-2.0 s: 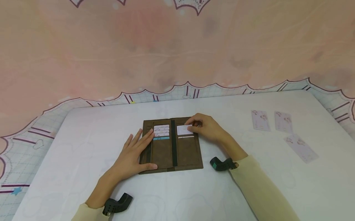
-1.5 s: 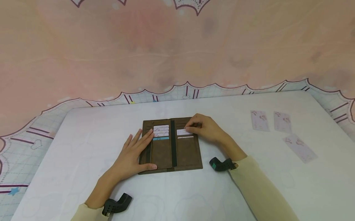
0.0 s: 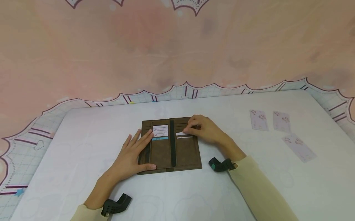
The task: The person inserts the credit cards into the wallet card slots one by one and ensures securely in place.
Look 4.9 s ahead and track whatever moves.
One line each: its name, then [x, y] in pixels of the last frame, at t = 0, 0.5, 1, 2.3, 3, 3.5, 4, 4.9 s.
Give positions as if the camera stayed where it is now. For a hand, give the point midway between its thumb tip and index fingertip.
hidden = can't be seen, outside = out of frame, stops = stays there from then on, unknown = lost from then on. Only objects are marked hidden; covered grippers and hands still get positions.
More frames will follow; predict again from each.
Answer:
right hand: [182, 132] [185, 129] [185, 130] [185, 127] [236, 111] [251, 113] stops

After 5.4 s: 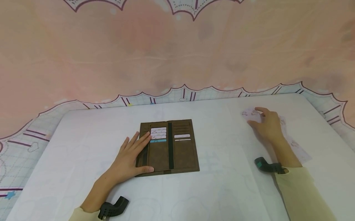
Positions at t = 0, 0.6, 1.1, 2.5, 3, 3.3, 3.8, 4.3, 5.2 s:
lilac card with red drawings: [251, 118] [249, 122] [249, 124] [214, 116] [193, 116] [186, 118] [184, 120] [183, 122] [183, 123]
right hand: [249, 114] [251, 115] [249, 115] [214, 110] [193, 110] [186, 111] [183, 113] [182, 115] [183, 116]

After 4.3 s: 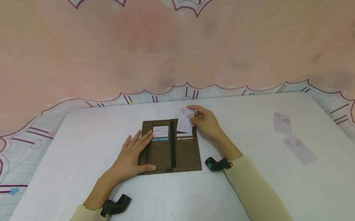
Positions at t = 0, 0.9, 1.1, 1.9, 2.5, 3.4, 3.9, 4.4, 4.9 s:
lilac card with red drawings: [186, 120] [186, 122] [186, 122] [184, 124] [184, 126] [184, 128] [184, 129] stops
right hand: [185, 113] [186, 115] [184, 115] [181, 118] [181, 121] [182, 124] [181, 125] [180, 127] [180, 129]

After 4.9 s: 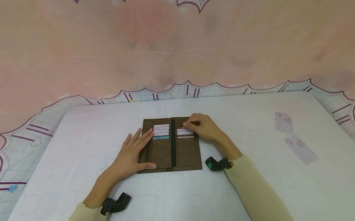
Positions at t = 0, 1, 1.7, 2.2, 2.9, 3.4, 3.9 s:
right hand: [181, 127] [181, 124] [178, 122] [174, 122] [185, 127] [185, 128] [190, 124]

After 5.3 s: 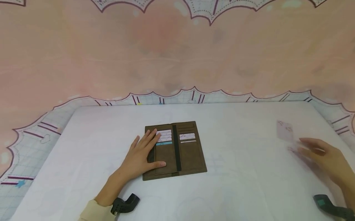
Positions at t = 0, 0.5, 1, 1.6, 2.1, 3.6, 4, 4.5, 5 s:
lilac card with red drawings: [300, 155] [301, 154] [302, 153] [305, 157] [307, 162] [257, 131] [238, 127] [220, 124] [206, 121]
right hand: [296, 142] [294, 146] [293, 146] [296, 146] [299, 148] [254, 119] [234, 115] [218, 112] [204, 111]

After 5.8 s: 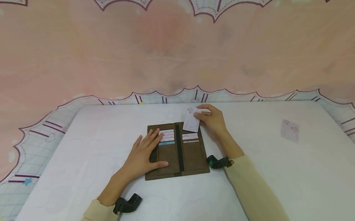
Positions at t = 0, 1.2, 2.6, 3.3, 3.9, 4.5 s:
lilac card with red drawings: [192, 119] [189, 122] [189, 125] [188, 127] stops
right hand: [192, 111] [187, 113] [187, 118] [187, 120] [186, 122] [187, 126]

